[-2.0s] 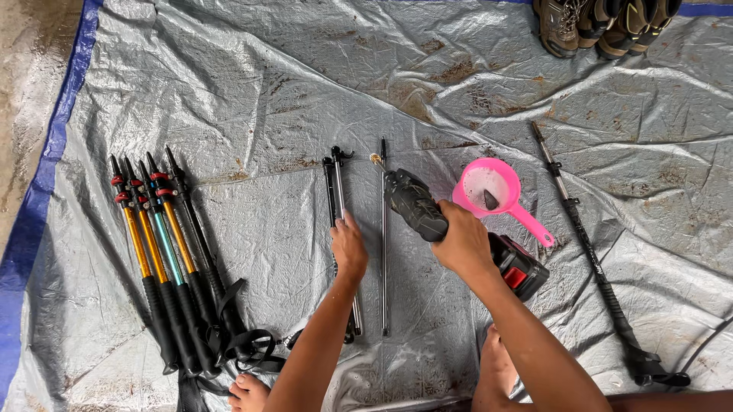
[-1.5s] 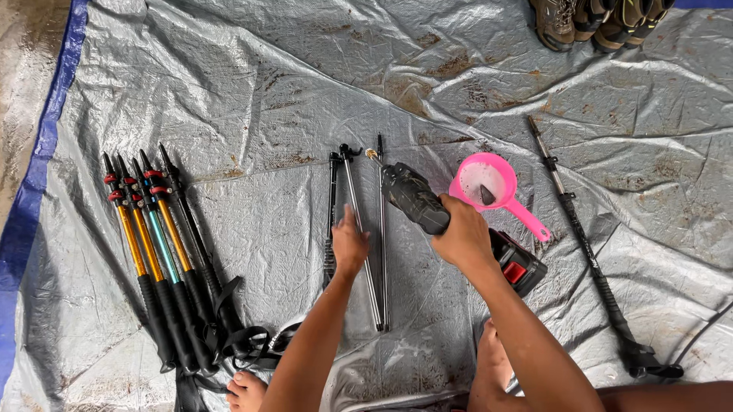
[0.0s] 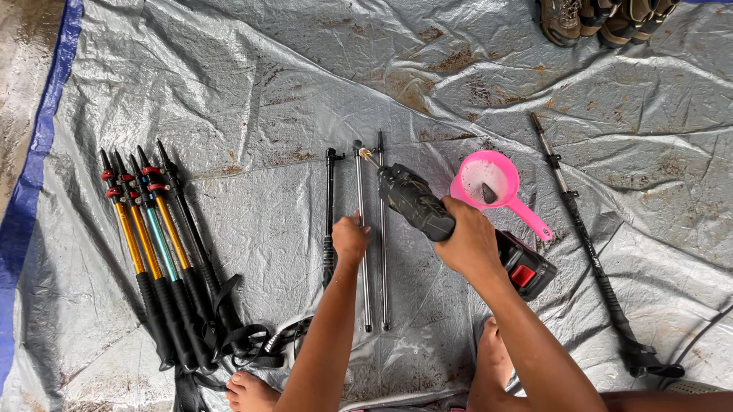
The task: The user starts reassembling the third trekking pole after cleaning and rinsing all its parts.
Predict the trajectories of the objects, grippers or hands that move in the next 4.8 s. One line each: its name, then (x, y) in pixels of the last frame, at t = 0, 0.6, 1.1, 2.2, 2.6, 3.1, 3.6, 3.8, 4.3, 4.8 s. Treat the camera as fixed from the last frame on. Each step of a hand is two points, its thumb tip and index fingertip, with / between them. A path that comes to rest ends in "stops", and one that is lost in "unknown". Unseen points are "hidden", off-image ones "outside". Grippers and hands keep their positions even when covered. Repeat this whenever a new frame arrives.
left hand: (367, 228)/(360, 219) (367, 227)/(359, 217) (367, 227)/(357, 216) (366, 229)/(363, 217) (367, 219)/(362, 208) (363, 240)/(360, 219) (374, 247)/(361, 218) stops

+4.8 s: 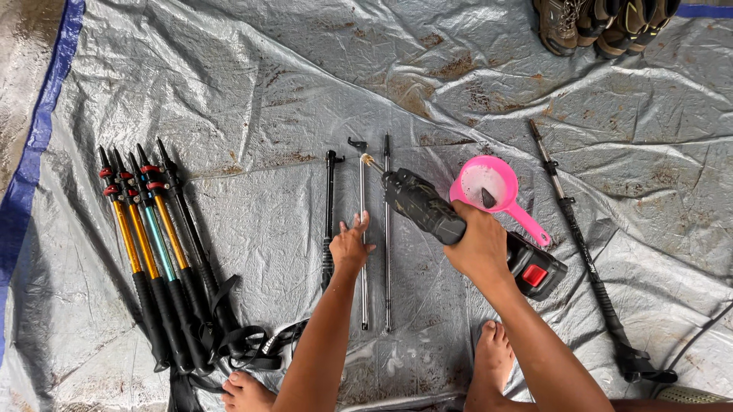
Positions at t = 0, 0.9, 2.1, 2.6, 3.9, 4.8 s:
black cordless pressure washer gun: (454, 228) (450, 227) (439, 240) (442, 242) (447, 244) (450, 244)
silver pole section with black clamp: (363, 235) (360, 217) (366, 202) (367, 199) (368, 180) (370, 171)
left hand: (372, 248)/(366, 216) (369, 252)/(358, 241) (374, 258)/(360, 234) (373, 253)/(360, 231) (373, 247)/(363, 226) (374, 234)/(364, 220)
right hand: (458, 239)/(449, 220) (456, 236)/(447, 221) (437, 259)/(429, 242) (443, 257)/(432, 235) (450, 255)/(438, 237) (455, 257)/(444, 239)

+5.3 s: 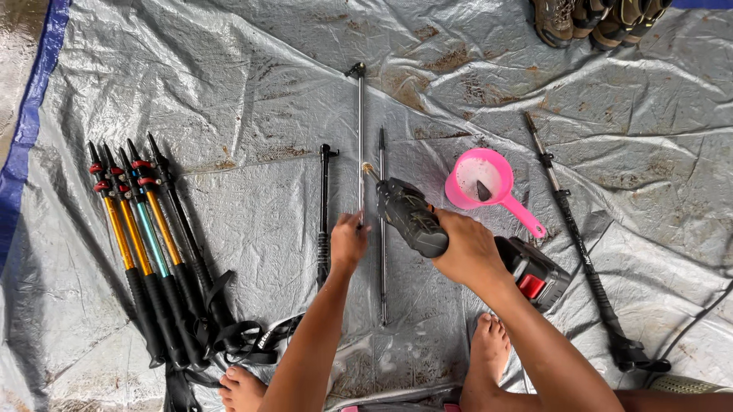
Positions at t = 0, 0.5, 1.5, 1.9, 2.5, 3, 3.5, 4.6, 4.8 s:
black cordless pressure washer gun: (440, 238) (442, 238) (442, 238) (450, 241) (448, 244) (456, 242) (449, 244) stops
silver pole section with black clamp: (361, 150) (359, 143) (361, 132) (360, 130) (361, 126) (375, 119) (380, 121) (376, 138) (371, 141)
left hand: (369, 228)/(363, 212) (364, 230)/(360, 217) (368, 272)/(363, 207) (365, 271)/(361, 202) (363, 272)/(360, 200) (352, 256)/(360, 193) (368, 196)/(358, 186) (359, 208)/(353, 210) (363, 215)/(355, 217)
right hand: (442, 249)/(431, 235) (446, 251)/(435, 233) (444, 249)/(436, 233) (448, 252)/(442, 237) (452, 253)/(438, 239) (459, 256)/(444, 238) (454, 256)/(440, 240) stops

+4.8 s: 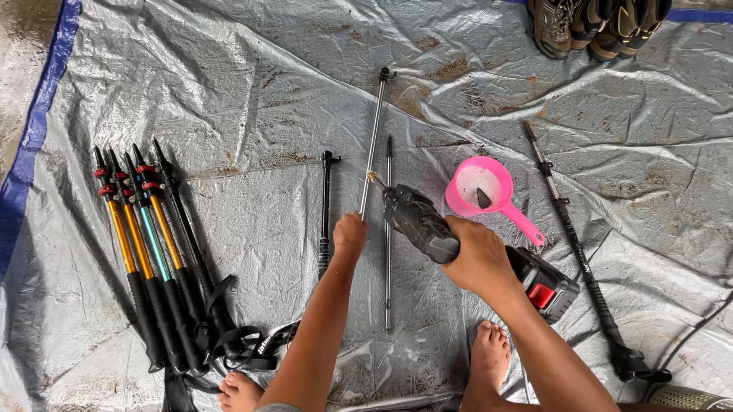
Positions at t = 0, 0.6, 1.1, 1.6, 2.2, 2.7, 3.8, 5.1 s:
black cordless pressure washer gun: (450, 245) (448, 242) (448, 237) (447, 229) (446, 218) (442, 217) (441, 218) (437, 219)
silver pole section with black clamp: (373, 148) (369, 162) (369, 170) (370, 177) (369, 193) (366, 204) (364, 215) (375, 210)
black pole handle section with strap: (324, 233) (324, 233) (324, 233) (324, 233) (324, 233) (324, 233) (324, 233) (337, 222)
left hand: (365, 221)/(357, 222) (369, 232)/(360, 238) (373, 243)/(365, 247) (372, 253)/(365, 257) (374, 269)/(364, 273) (372, 249)/(364, 250) (373, 243)/(361, 238) (344, 222)/(332, 202)
right hand: (453, 257)/(444, 243) (452, 254)/(442, 240) (450, 248)/(443, 234) (451, 241)/(442, 226) (450, 229)/(442, 213) (443, 228)/(438, 211) (445, 231)/(437, 211) (439, 229)/(429, 212)

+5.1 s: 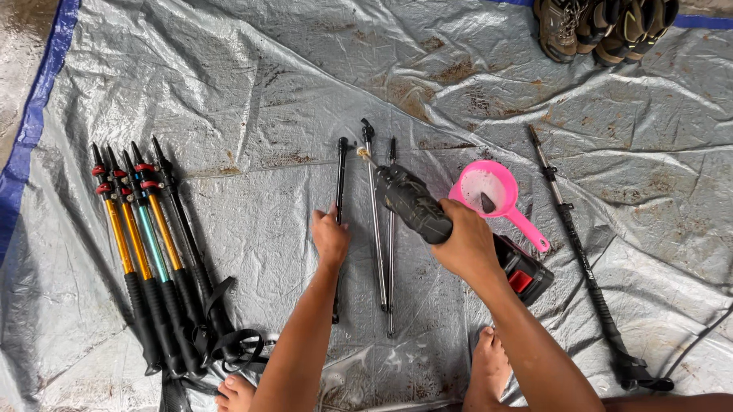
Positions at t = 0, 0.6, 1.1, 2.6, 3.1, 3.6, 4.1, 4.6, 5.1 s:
black cordless pressure washer gun: (442, 228) (435, 231) (443, 224) (443, 226) (445, 231) (450, 238) (453, 242) (444, 244) (450, 249)
black pole handle section with strap: (338, 225) (340, 222) (345, 220) (351, 210) (352, 205) (351, 195) (351, 191) (351, 185) (352, 184)
left hand: (345, 227)/(333, 205) (348, 226)/(336, 216) (356, 224)/(339, 218) (356, 233)/(347, 218) (357, 225)/(349, 220) (354, 216)/(348, 213) (358, 219)/(345, 207) (357, 237)/(347, 232) (359, 235)/(348, 233)
right hand: (444, 239)/(435, 221) (438, 242)/(428, 226) (447, 238)/(437, 217) (445, 240)/(436, 215) (448, 244)/(438, 226) (450, 251)/(442, 229) (455, 253)/(446, 230) (445, 256)/(435, 236) (453, 262)/(442, 243)

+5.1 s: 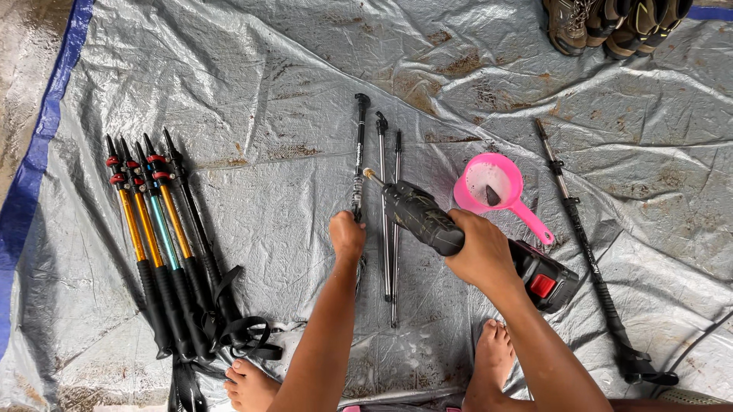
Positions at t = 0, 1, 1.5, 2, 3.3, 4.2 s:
black cordless pressure washer gun: (454, 238) (451, 239) (453, 239) (452, 242) (457, 247) (460, 253)
black pole handle section with strap: (359, 176) (359, 161) (360, 155) (360, 148) (362, 128) (362, 118)
left hand: (364, 227)/(354, 224) (364, 226)/(352, 213) (365, 242)/(353, 216) (365, 233)/(355, 212) (353, 207)/(352, 188) (353, 195)/(349, 192)
right hand: (456, 251)/(446, 233) (456, 252)/(444, 232) (457, 251)/(447, 235) (458, 254)/(446, 236) (460, 260)/(449, 240) (464, 267)/(449, 244)

